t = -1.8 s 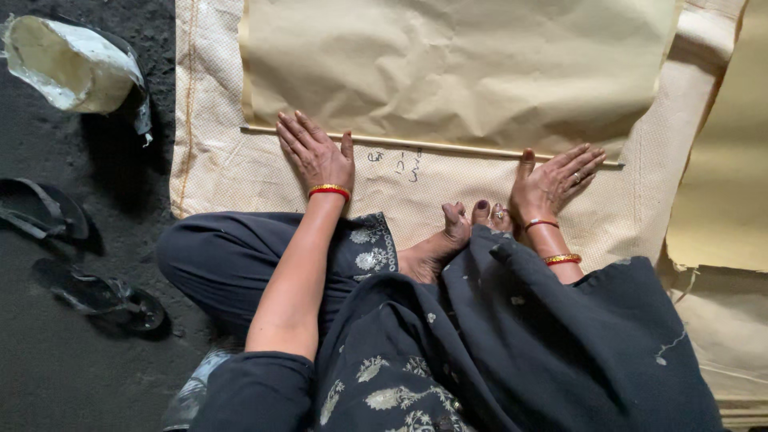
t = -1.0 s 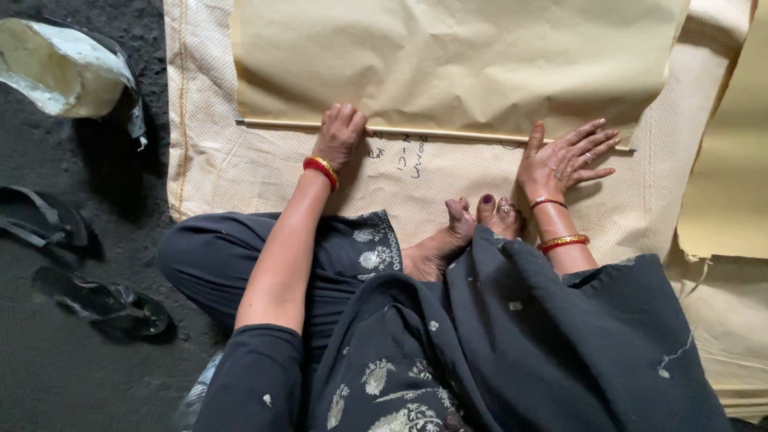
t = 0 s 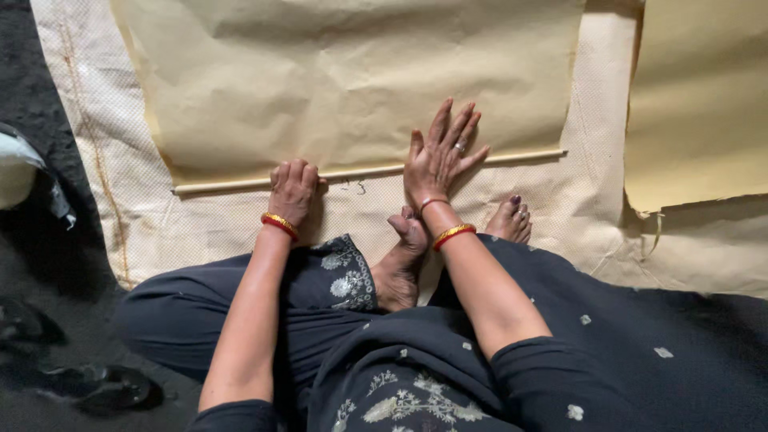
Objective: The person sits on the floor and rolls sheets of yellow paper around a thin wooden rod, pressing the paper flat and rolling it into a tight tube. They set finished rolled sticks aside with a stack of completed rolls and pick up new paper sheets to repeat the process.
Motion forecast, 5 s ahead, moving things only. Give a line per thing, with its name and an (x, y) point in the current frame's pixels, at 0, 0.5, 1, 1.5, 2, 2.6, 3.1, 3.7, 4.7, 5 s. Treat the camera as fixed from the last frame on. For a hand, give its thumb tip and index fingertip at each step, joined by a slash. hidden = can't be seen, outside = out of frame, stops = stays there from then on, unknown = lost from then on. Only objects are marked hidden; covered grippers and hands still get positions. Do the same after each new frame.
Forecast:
yellow paper rolled around a thin rod: (366, 106) (377, 88) (382, 110) (383, 112) (383, 101) (388, 104) (363, 107) (381, 86) (378, 77) (380, 110)
left hand: (319, 180)/(313, 172) (315, 150)/(310, 142) (344, 191)/(338, 181) (364, 186)/(356, 178) (368, 170)/(362, 156) (361, 164)/(352, 155) (347, 173)/(340, 166) (350, 146)/(347, 137) (350, 139)/(339, 128) (346, 168)/(344, 157)
right hand: (417, 125)/(454, 97) (417, 78)/(461, 50) (417, 164)/(444, 128) (412, 134)/(444, 101) (429, 109)/(472, 84) (450, 80)/(494, 60) (464, 134)/(500, 108) (480, 76)/(522, 53) (459, 42)/(504, 21) (447, 118)/(486, 89)

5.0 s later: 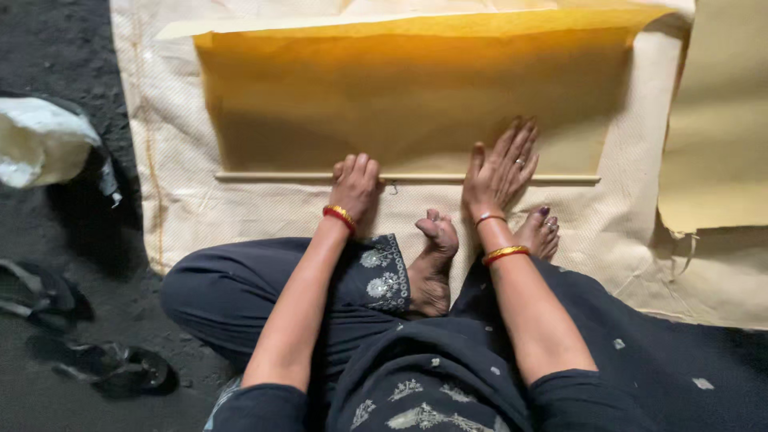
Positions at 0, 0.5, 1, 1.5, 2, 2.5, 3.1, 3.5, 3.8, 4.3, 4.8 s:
yellow paper rolled around a thin rod: (413, 118) (398, 112) (416, 131) (419, 103) (402, 134) (385, 157) (380, 140) (403, 177) (416, 155) (456, 164) (462, 146)
left hand: (374, 172)/(372, 161) (373, 157)/(371, 146) (395, 179)/(387, 168) (408, 142)/(398, 128) (410, 168)/(398, 155) (397, 178)/(384, 166) (383, 149)/(369, 136) (407, 185)/(396, 172) (399, 162)/(390, 150) (441, 153)/(437, 145) (388, 94)/(356, 55)
right hand: (479, 129)/(521, 103) (484, 77)/(525, 48) (470, 137)/(509, 112) (481, 83)/(519, 53) (491, 100)/(534, 78) (497, 149)/(533, 118) (511, 67)/(559, 39) (493, 158)/(536, 141) (505, 95)/(548, 79) (467, 134)/(499, 104) (409, 120)/(439, 85)

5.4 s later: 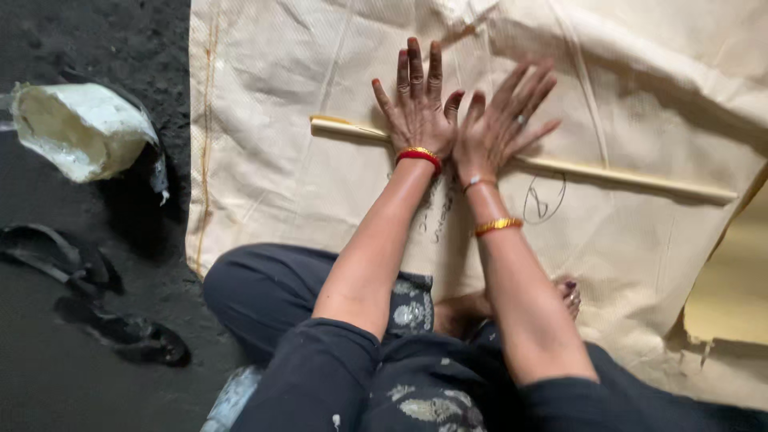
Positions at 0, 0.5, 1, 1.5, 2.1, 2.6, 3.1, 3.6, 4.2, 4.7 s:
yellow paper rolled around a thin rod: (522, 161) (526, 147) (501, 209) (502, 196) (429, 65) (543, 51) (418, 172) (425, 142) (414, 199) (443, 165)
left hand: (463, 89)/(433, 45) (455, 139)/(445, 125) (419, 177)/(421, 167) (436, 123)/(414, 75) (448, 3)/outside (479, 22)/outside (352, 159)/(341, 146) (346, 123)/(341, 116) (390, 184)/(384, 175) (422, 156)/(417, 145)
right hand: (474, 89)/(525, 61) (478, 90)/(522, 61) (453, 154)/(496, 127) (459, 128)/(504, 101) unknown

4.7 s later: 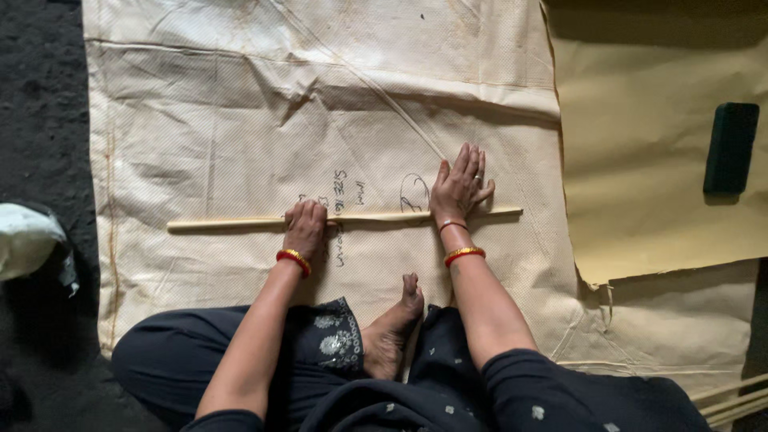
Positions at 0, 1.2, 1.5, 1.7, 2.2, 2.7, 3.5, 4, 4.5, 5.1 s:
yellow paper rolled around a thin rod: (346, 220) (408, 196) (408, 175) (403, 174) (405, 138) (401, 112) (397, 204) (394, 172) (389, 137) (406, 139)
left hand: (330, 219)/(323, 211) (307, 169)/(275, 141) (302, 131)/(271, 102) (305, 141)/(266, 112) (295, 88)/(265, 63) (303, 129)/(287, 104) (292, 168)/(256, 136) (276, 123)/(242, 94) (290, 95)/(263, 71) (300, 146)/(285, 131)
right hand: (445, 155)/(468, 137) (348, 146)/(373, 115) (320, 152)/(345, 120) (319, 135)/(344, 104) (309, 102)/(339, 72) (298, 52)/(337, 21) (297, 185)/(321, 152) (296, 141)/(322, 110) (304, 94)/(335, 67) (310, 75)/(344, 43)

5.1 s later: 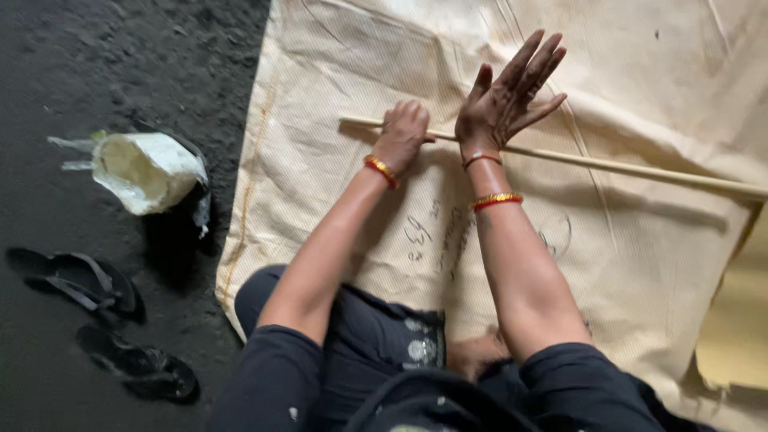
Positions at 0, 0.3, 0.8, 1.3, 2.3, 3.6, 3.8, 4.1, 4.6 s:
yellow paper rolled around a thin rod: (554, 156) (464, 245) (478, 207) (485, 190) (468, 223) (418, 220) stops
left hand: (435, 131)/(426, 111) (372, 222)/(360, 210) (419, 198)/(412, 186) (434, 173)/(438, 169) (442, 191)/(445, 185) (456, 218)/(458, 193) (461, 216)/(462, 189) (466, 216)/(466, 190) (463, 214)/(460, 185)
right hand: (486, 62)/(541, 34) (505, 230)/(547, 214) (520, 143)/(568, 128) (504, 116)/(547, 86) (505, 226)/(506, 228) (228, 158)/(177, 134) (239, 151)/(202, 131) (231, 134)/(200, 125) (365, 148)/(337, 165)

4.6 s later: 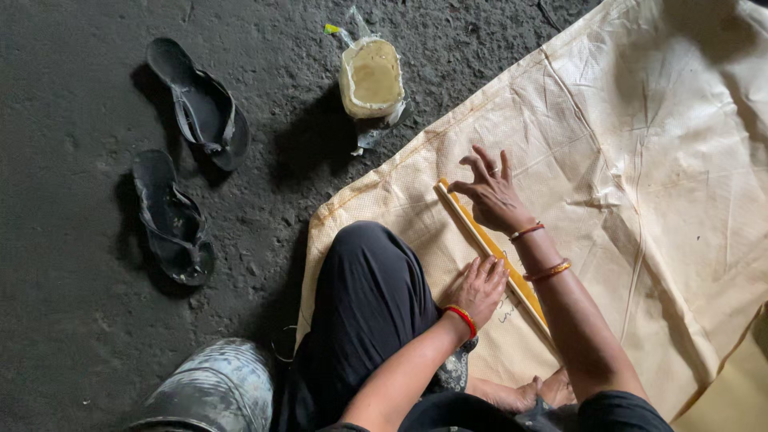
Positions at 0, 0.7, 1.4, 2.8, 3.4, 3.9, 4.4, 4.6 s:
yellow paper rolled around a thin rod: (510, 276) (510, 276) (510, 276) (504, 274) (500, 272) (500, 269) (502, 272) (495, 266)
left hand: (497, 291)/(506, 268) (495, 290)/(502, 268) (491, 289)/(501, 268) (489, 280)/(499, 264) (482, 277)/(499, 261) (480, 282)/(494, 263) stops
right hand: (482, 195)/(450, 192) (482, 202)/(454, 196) (467, 189)/(441, 186) (489, 222)/(459, 212) (496, 240)/(471, 226) (531, 276)/(499, 259) (550, 308)/(515, 286) (545, 305)/(511, 280)

